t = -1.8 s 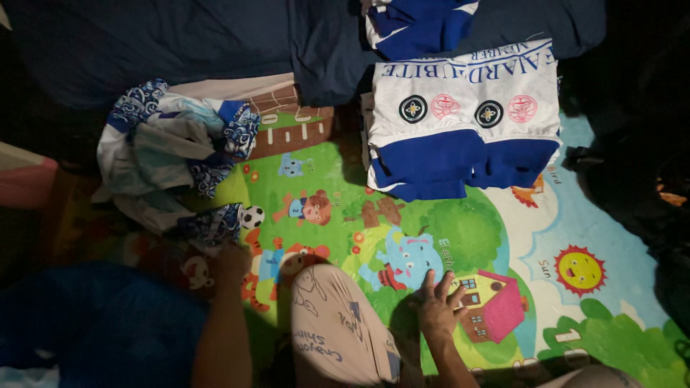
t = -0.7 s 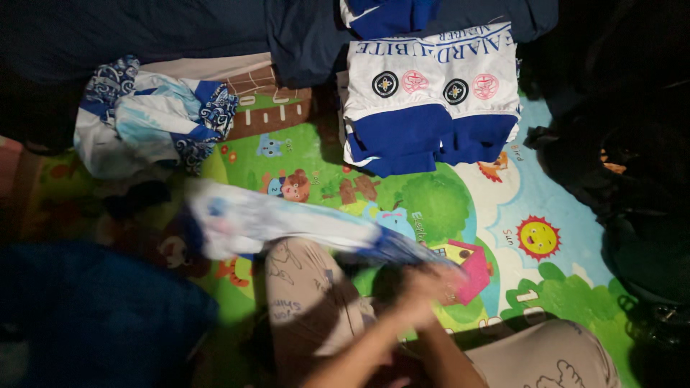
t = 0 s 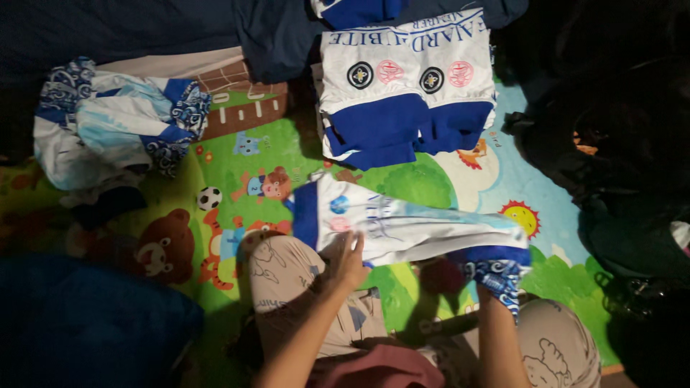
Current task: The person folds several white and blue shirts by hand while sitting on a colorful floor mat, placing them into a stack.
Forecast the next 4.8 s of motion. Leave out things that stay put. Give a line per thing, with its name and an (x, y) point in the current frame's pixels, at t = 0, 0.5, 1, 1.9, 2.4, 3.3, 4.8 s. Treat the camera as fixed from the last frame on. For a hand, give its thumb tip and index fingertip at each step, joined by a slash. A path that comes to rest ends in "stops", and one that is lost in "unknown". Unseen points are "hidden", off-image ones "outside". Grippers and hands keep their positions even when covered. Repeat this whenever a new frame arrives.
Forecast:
white and blue polo shirt with lettering and a dove print: (410, 232) (408, 235) (415, 233) (409, 228) (410, 225) (429, 229) (480, 146)
left hand: (369, 271)/(360, 232) (365, 266)/(373, 238) (372, 262)/(381, 236) (373, 274)/(379, 238) (387, 247)/(383, 226) (360, 205)/(358, 205) (338, 129)/(342, 105)
right hand: (468, 252)/(492, 240) (459, 255)/(474, 246) (469, 268)/(478, 263) (478, 255)/(476, 253) (483, 261)/(479, 262) (533, 240)/(529, 242) outside/(678, 106)

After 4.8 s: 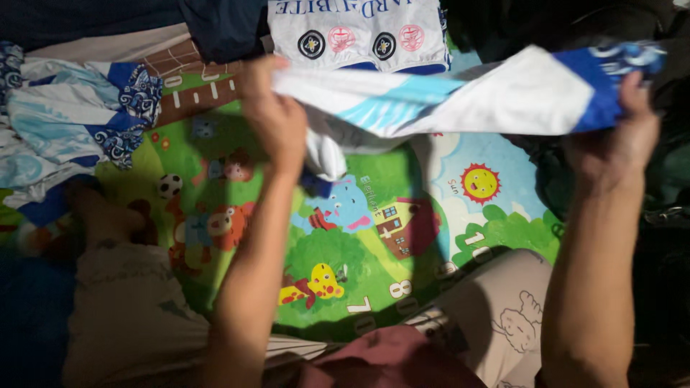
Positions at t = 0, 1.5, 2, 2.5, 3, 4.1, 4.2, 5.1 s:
white and blue polo shirt with lettering and a dove print: (431, 108) (375, 226) (376, 215) (371, 223) (373, 220) (364, 210) stops
left hand: (289, 100)/(290, 73) (284, 183)/(275, 182) (339, 252)/(333, 233) (348, 271)/(331, 271) (338, 210)/(333, 172) (344, 313)/(351, 256) (336, 316)/(344, 263) (313, 312)/(314, 282)
right hand: (628, 75)/(606, 57) (441, 247)/(445, 220) (457, 227)/(462, 221) (440, 230)/(461, 216) (412, 201)/(428, 177) (449, 244)/(447, 220) (454, 247)/(458, 224) (463, 255)/(466, 237)

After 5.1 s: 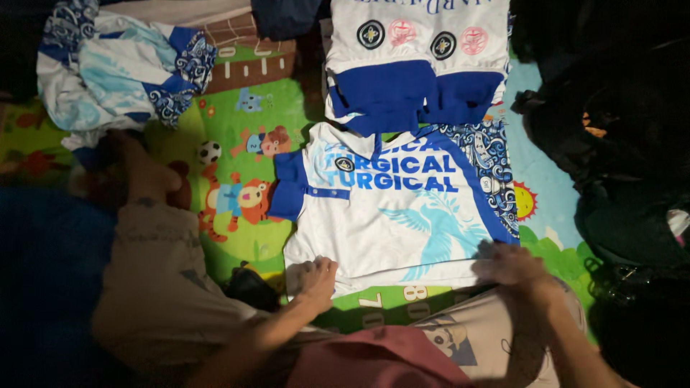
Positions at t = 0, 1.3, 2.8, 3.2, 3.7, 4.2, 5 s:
left hand: (327, 297)/(333, 268) (301, 227)/(269, 217) (292, 223)/(286, 211) (360, 245)/(367, 235) (364, 260)/(343, 224) (367, 252)/(366, 228) (371, 248)/(372, 225)
right hand: (488, 272)/(494, 254) (494, 235)/(496, 241) (521, 245)/(527, 242) (425, 234)/(417, 224) (422, 223)/(425, 220) (411, 252)/(415, 233) (456, 230)/(460, 216)

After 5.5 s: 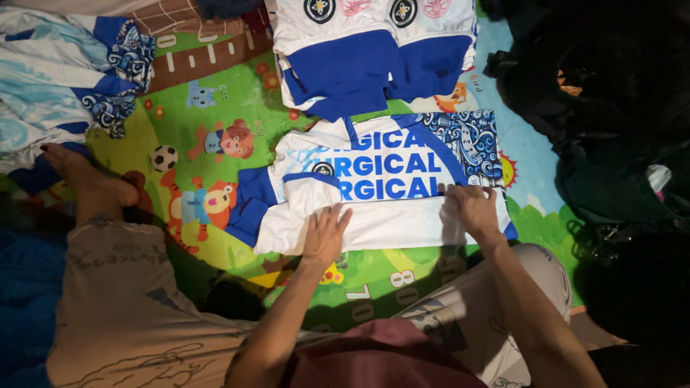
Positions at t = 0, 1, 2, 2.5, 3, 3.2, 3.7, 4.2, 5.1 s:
left hand: (337, 229)/(350, 205) (343, 237)/(331, 205) (282, 181)/(281, 174) (285, 215)/(268, 200) (324, 222)/(314, 196) (342, 232)/(322, 198) (345, 234)/(325, 193) (345, 238)/(326, 191) (287, 229)/(268, 219)
right hand: (449, 200)/(448, 193) (478, 201)/(489, 185) (344, 241)/(332, 212) (345, 240)/(344, 198) (381, 221)/(392, 191) (404, 221)/(427, 193) (412, 216)/(434, 188) (469, 207)/(481, 183) (500, 212)/(518, 216)

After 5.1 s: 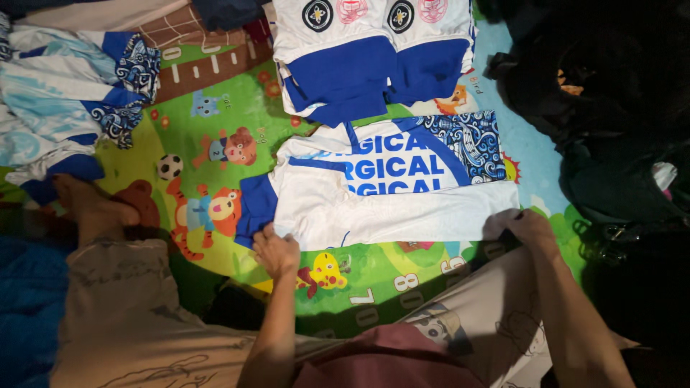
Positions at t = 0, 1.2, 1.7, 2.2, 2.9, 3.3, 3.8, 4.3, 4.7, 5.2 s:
left hand: (289, 235)/(270, 225) (347, 201)/(349, 193) (351, 231)/(356, 217) (341, 247)/(341, 224) (357, 223)/(355, 195) (356, 230)/(353, 189) (300, 223)/(279, 216) (281, 211)/(271, 213) (283, 229)/(271, 232) (300, 216)/(294, 201)
right hand: (504, 214)/(523, 218) (454, 197)/(453, 187) (419, 245)/(416, 227) (400, 246)/(404, 232) (482, 196)/(483, 176) (499, 193)/(506, 187) (406, 239)/(406, 228) (355, 256)/(348, 241) (358, 249)/(352, 234) (348, 239)/(348, 221)

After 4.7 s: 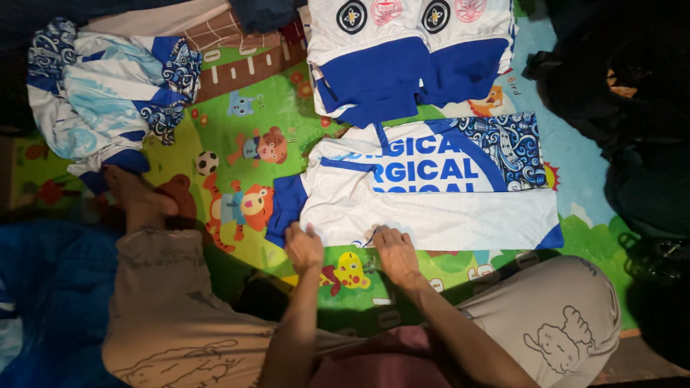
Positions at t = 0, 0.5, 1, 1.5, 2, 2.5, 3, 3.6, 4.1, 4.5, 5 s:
left hand: (309, 224)/(299, 226) (327, 213)/(322, 197) (361, 238)/(344, 197) (350, 186)/(347, 169) (356, 173)/(352, 165) (355, 223)/(360, 214) (334, 220)/(333, 205) (307, 192)/(300, 173) (305, 181)/(298, 173) (389, 163)/(390, 130) (360, 141)/(363, 136)
right hand: (382, 248)/(377, 233) (372, 238)/(373, 219) (452, 225)/(479, 196) (476, 228)/(507, 195) (478, 230)/(515, 193) (483, 232)/(519, 190) (438, 219)/(448, 199) (396, 224)/(402, 196) (424, 227)/(437, 198) stops

